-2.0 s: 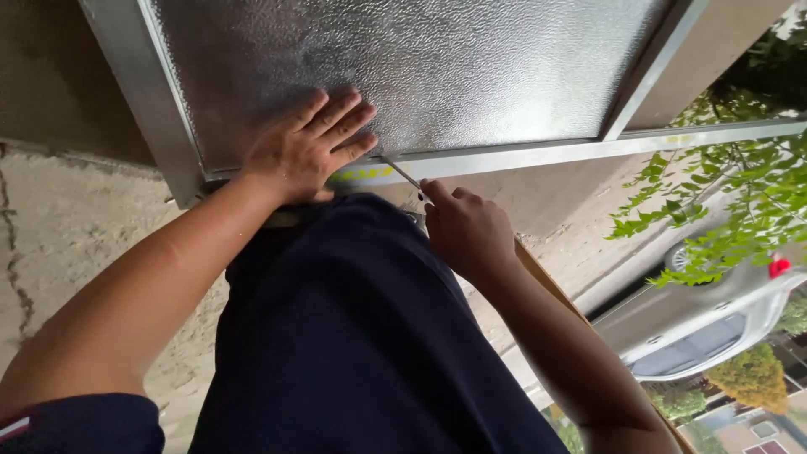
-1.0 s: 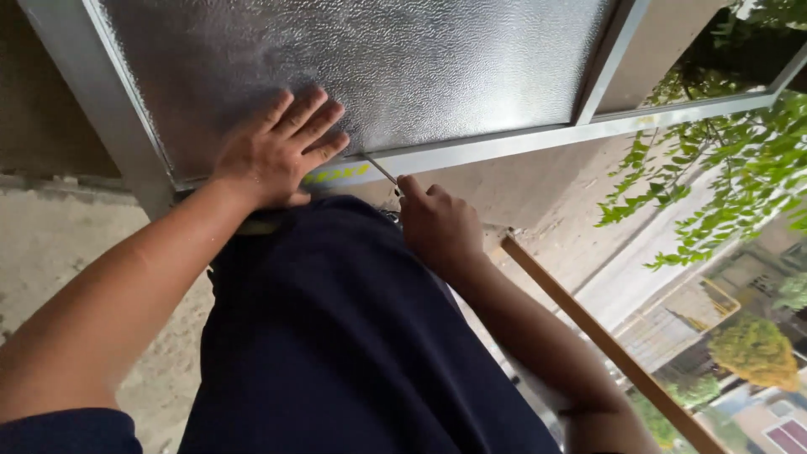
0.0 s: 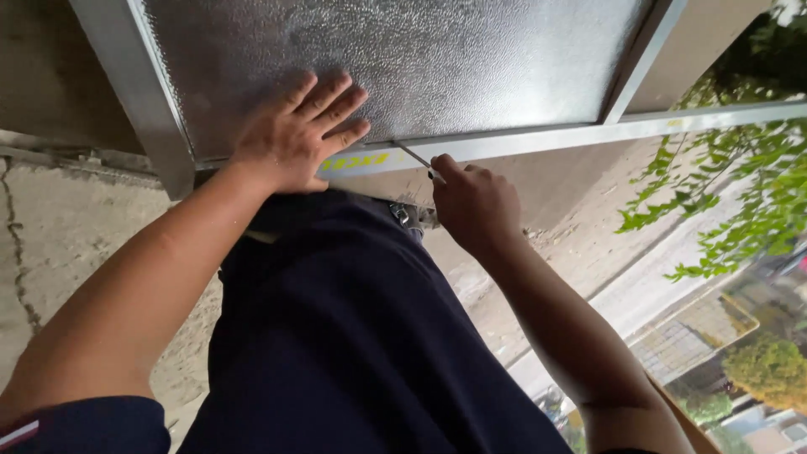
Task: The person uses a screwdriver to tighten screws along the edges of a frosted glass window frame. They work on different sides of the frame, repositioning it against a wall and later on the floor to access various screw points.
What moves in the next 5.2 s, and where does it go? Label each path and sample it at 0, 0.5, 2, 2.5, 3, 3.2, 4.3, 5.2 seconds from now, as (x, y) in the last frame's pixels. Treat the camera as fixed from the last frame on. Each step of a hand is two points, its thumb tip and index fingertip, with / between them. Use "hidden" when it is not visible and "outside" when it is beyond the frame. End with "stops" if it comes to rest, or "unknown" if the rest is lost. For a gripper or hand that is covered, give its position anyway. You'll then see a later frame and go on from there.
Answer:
flathead screwdriver: (434, 173) (480, 161) (393, 157) (380, 152) (395, 165) (388, 163) (377, 159) (363, 159)
left hand: (329, 190)/(370, 123) (328, 186)/(368, 118) (384, 113)/(424, 35) (382, 114)/(423, 37) (389, 116)/(435, 35) (388, 118)/(433, 35) (391, 118)/(434, 34) (394, 115)/(433, 33)
right hand: (444, 180)/(438, 171) (497, 186)/(486, 149) (416, 191)/(426, 197) (415, 184)/(410, 193) (423, 194)/(417, 205) (431, 203)/(421, 207) (406, 187)/(408, 205) (366, 189)/(377, 205)

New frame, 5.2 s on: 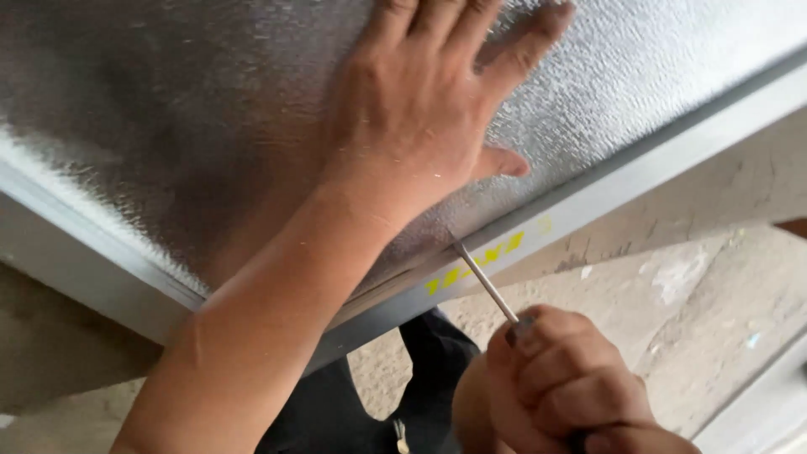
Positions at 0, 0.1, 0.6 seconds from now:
right hand: (563, 449)/(586, 429) outside/(591, 430) (627, 423)/(614, 428)

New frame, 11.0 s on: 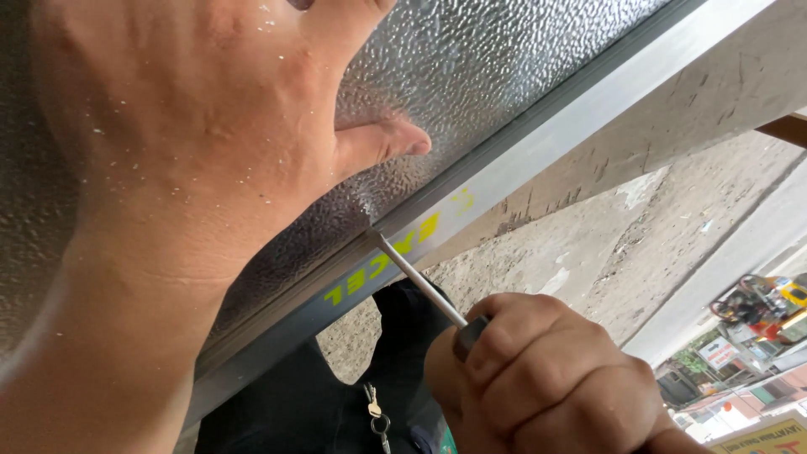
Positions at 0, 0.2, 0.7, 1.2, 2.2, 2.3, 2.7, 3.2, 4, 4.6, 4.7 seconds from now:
flathead screwdriver: (470, 335) (455, 345) (537, 321) (494, 330) (501, 322) (558, 329) (676, 347) outside outside outside outside

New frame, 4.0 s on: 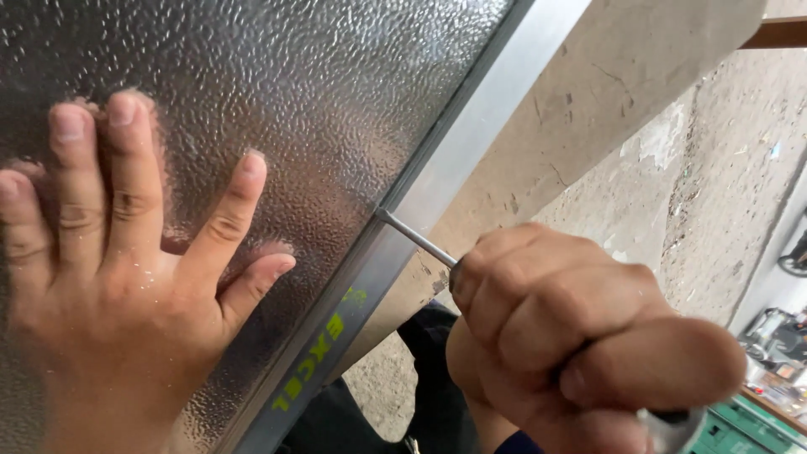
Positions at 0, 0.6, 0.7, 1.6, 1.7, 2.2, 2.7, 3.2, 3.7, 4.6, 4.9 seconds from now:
flathead screwdriver: (459, 270) (482, 287) (501, 309) (700, 60) (664, 33) outside outside outside outside outside outside
left hand: (294, 268)/(262, 148) (299, 271)/(264, 138) (304, 270)/(265, 139) outside outside outside outside outside outside outside outside
right hand: (608, 442)/(589, 385) outside/(565, 407) outside/(596, 407) outside outside unknown

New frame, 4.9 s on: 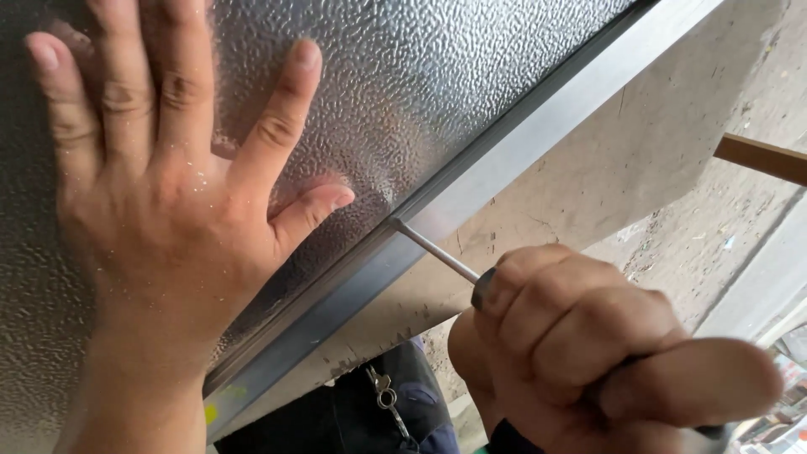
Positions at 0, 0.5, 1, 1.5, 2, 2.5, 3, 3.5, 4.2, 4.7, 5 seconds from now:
flathead screwdriver: (485, 288) (485, 310) (696, 289) outside outside outside outside outside outside (779, 81) (796, 18)
left hand: (364, 203)/(315, 46) (368, 204)/(320, 41) (386, 208)/(336, 46) outside outside outside (596, 3)/outside outside outside outside outside
right hand: (685, 452)/(626, 394) outside/(569, 427) outside/(796, 355) outside outside outside outside outside outside outside outside

